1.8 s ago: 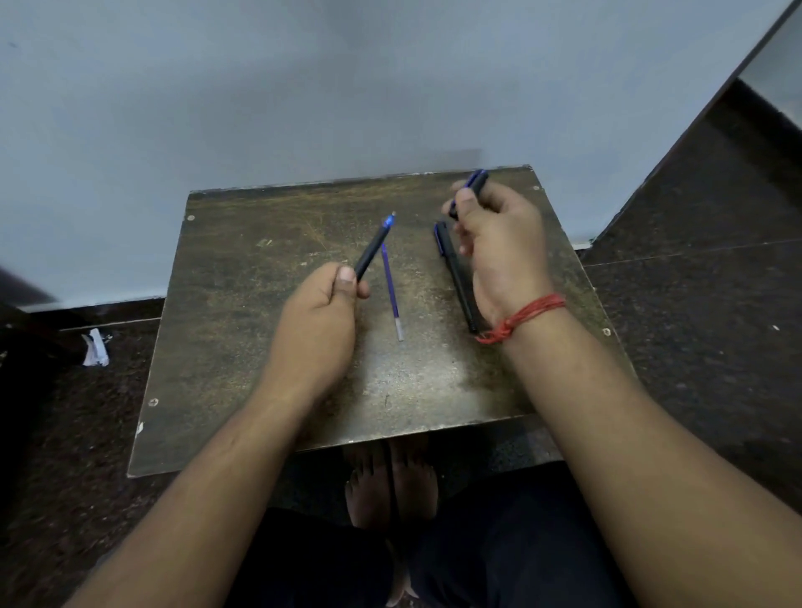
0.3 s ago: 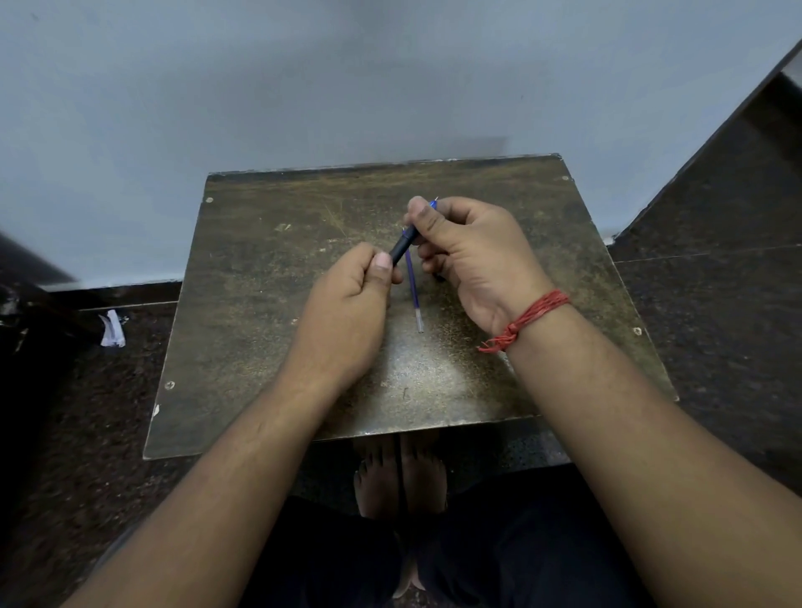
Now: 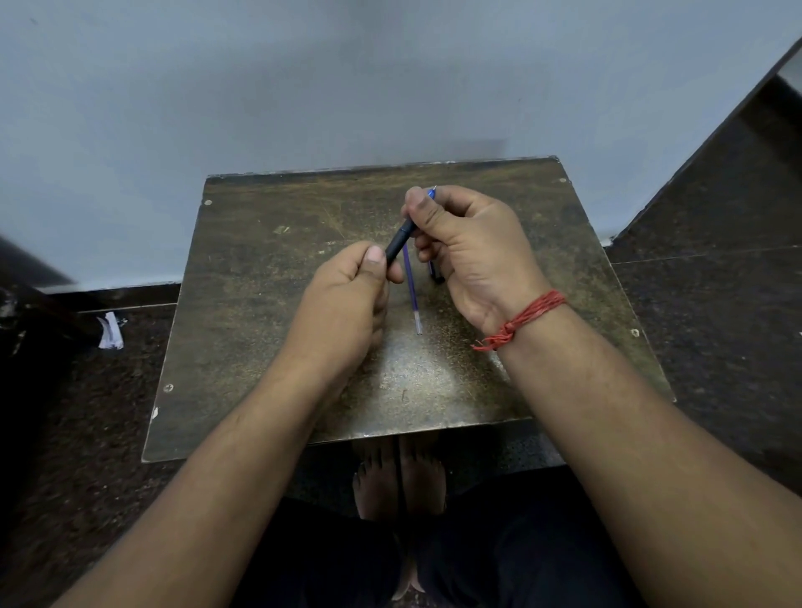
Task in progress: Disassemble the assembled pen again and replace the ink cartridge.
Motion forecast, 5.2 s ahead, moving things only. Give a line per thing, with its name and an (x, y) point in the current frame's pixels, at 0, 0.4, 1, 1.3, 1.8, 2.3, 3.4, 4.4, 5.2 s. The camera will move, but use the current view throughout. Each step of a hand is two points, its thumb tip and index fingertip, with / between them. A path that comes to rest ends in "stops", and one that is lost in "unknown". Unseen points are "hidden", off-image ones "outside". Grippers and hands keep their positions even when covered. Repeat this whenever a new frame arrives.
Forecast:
right hand: (405, 199)/(407, 215) (406, 202)/(401, 209) (410, 201)/(414, 201) (405, 211)/(410, 210) (398, 216)/(409, 210) (398, 214)/(409, 211) (413, 214)/(405, 208) (409, 211)/(409, 208) (415, 207)/(412, 205)

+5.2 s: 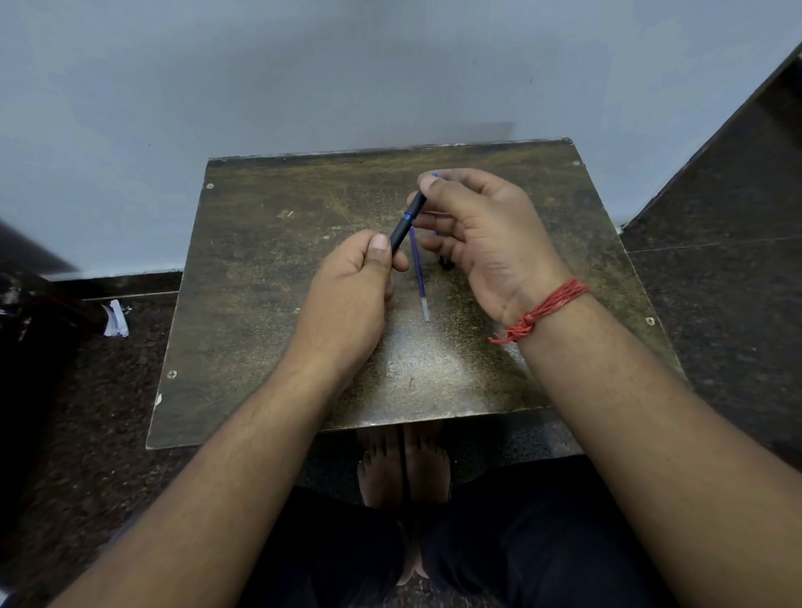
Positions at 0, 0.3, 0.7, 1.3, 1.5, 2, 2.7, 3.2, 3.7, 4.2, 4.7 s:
black pen grip with blue tip: (420, 198) (421, 197) (423, 197) (422, 197) (435, 187) (503, 152) (480, 209) (465, 247) stops
blue ink refill: hidden hidden hidden hidden hidden (426, 203) (419, 198) (415, 196) (422, 196) (476, 179) (530, 185)
right hand: (423, 188)/(420, 187) (423, 196)/(418, 186) (417, 185)/(432, 193) (416, 188)/(425, 197) (436, 179)/(430, 180) (509, 146)/(503, 142) (463, 222)/(466, 213) (444, 181)/(436, 200) (405, 203)/(415, 221) (497, 158)/(491, 165) (530, 173)/(519, 178)

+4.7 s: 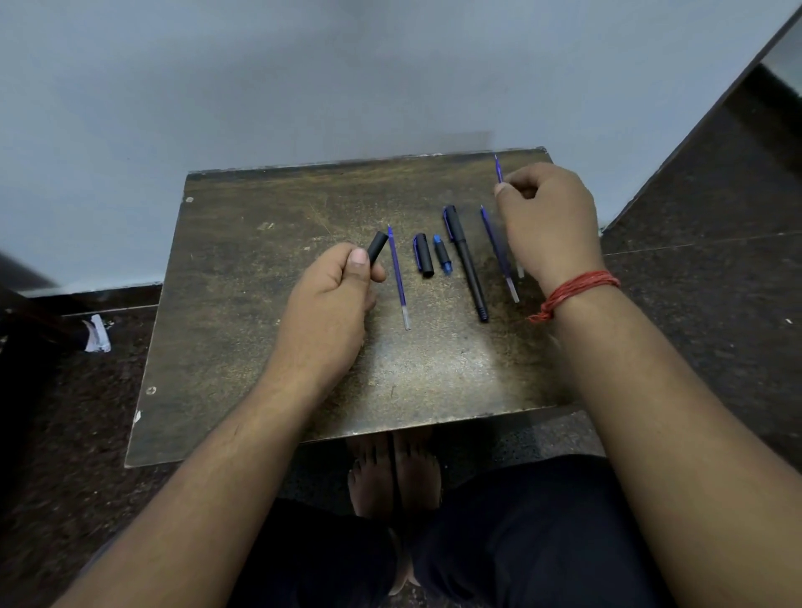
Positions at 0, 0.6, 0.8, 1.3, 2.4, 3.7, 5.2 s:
black pen barrel: (375, 248) (373, 249) (370, 246) (348, 238) (359, 243) (374, 246) (369, 243)
black pen grip with blue tip: (442, 255) (442, 255) (442, 255) hidden hidden hidden (423, 195)
blue ink refill: (504, 194) (506, 254) (506, 256) (506, 256) hidden hidden hidden
blue ink refill: (399, 278) (399, 278) (399, 278) (392, 269) (434, 187) (387, 221) (386, 208)
left hand: (358, 248)/(383, 280) (357, 247)/(383, 279) (355, 245)/(380, 276) (331, 238)/(359, 266) (344, 241)/(373, 272) (360, 246)/(377, 272) (352, 245)/(375, 270)
right hand: (504, 182)/(494, 187) (504, 225)/(500, 222) (500, 209)/(495, 211) (395, 269)/(403, 270) (413, 205)/(418, 192) (396, 187)/(392, 205) (424, 202)/(438, 205)

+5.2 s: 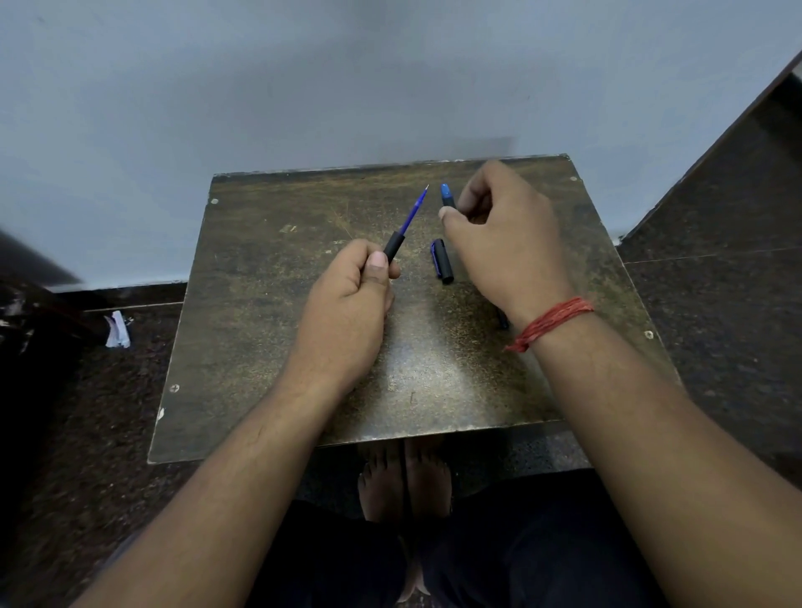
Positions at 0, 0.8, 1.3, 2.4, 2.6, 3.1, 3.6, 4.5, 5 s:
black pen grip with blue tip: (449, 202) (472, 179) (439, 202) (412, 208) (418, 211) (417, 210) (415, 211) (417, 221) (428, 222)
blue ink refill: (412, 214) (425, 225) (417, 231) hidden hidden hidden hidden hidden hidden
left hand: (376, 250)/(397, 276) (385, 254)/(404, 284) (385, 254)/(404, 283) (378, 247)/(398, 277) (382, 249)/(402, 279) (380, 250)/(399, 279) (379, 249)/(399, 278) (386, 250)/(400, 277) (393, 255)/(404, 280)
right hand: (448, 208)/(462, 212) (469, 176)/(483, 168) (434, 208)/(444, 180) (421, 212)/(427, 189) (408, 211)/(423, 192) (409, 215)/(411, 208) (419, 214)/(407, 204) (419, 193)/(430, 214) (416, 200)/(427, 206)

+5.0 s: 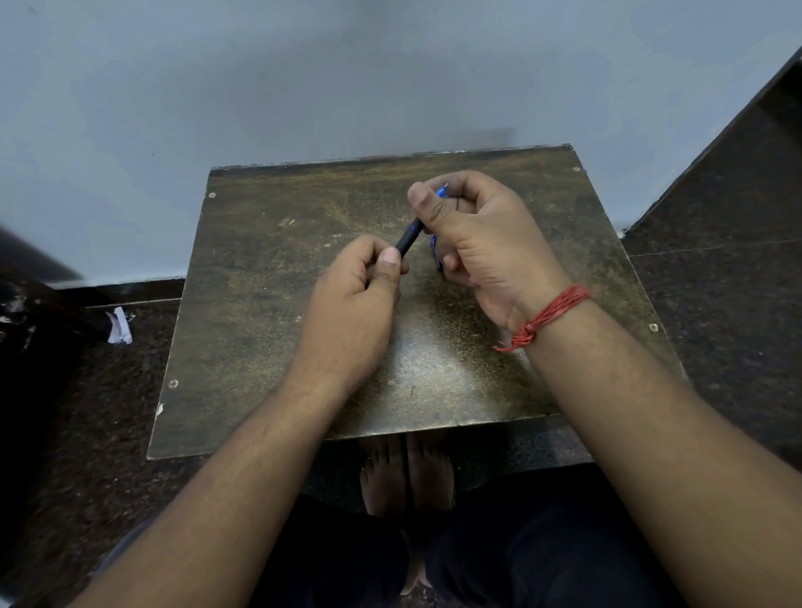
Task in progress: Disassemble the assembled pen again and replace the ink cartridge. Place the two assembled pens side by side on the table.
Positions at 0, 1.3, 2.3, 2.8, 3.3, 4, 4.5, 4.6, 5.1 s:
black pen barrel: (402, 247) (400, 245) (373, 238) (376, 239) (412, 249) (391, 249) (378, 241) (375, 248) (459, 226)
black pen cap with blue clip: (436, 253) hidden (436, 247) (419, 222) (477, 178) (420, 210) (404, 198) (407, 198) (446, 194)
black pen grip with blue tip: (427, 213) (424, 210) (389, 205) (394, 205) (431, 215) hidden hidden hidden hidden
left hand: (392, 247)/(403, 273) (394, 245)/(399, 266) (366, 241)/(373, 260) (371, 241)/(376, 260) (398, 254)/(401, 273) (387, 254)/(392, 274) (380, 249)/(386, 260) (383, 251)/(388, 258) (407, 248)/(395, 243)
right hand: (415, 191)/(427, 197) (420, 201)/(446, 207) (432, 241)/(443, 230) (419, 237)/(416, 229) (467, 180)/(478, 173) (414, 211)/(422, 190) (383, 217)/(406, 164) (385, 221)/(411, 182) (449, 210)/(456, 207)

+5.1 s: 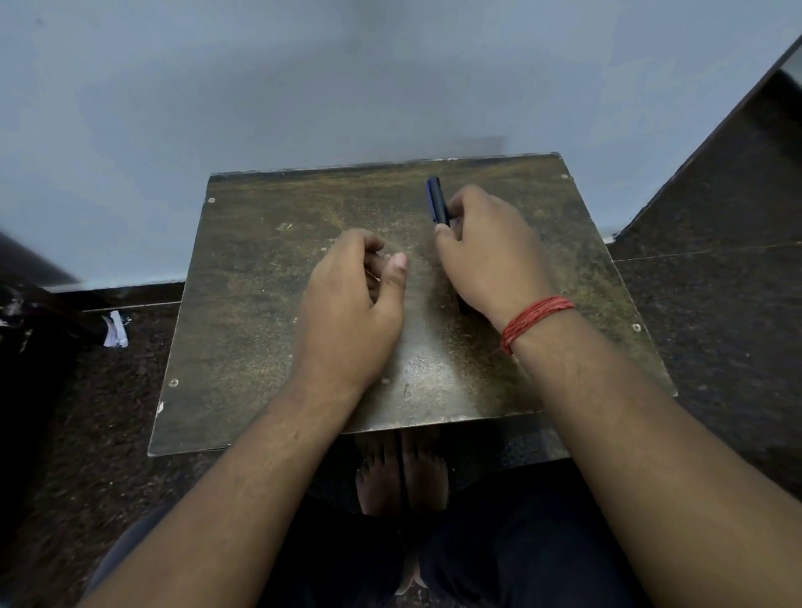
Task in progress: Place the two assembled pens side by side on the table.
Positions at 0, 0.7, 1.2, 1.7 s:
black pen barrel: (444, 229) (338, 331) stops
black pen cap with blue clip: (436, 201) (353, 253) stops
black capped pen: (468, 228) (469, 237) (384, 240) (377, 286)
left hand: (400, 251)/(389, 247) (393, 269)/(351, 210) (338, 274)/(290, 218) (357, 276)/(315, 217)
right hand: (441, 215)/(447, 213) (454, 244)/(479, 224) (387, 277)/(386, 256) (457, 237)/(475, 222)

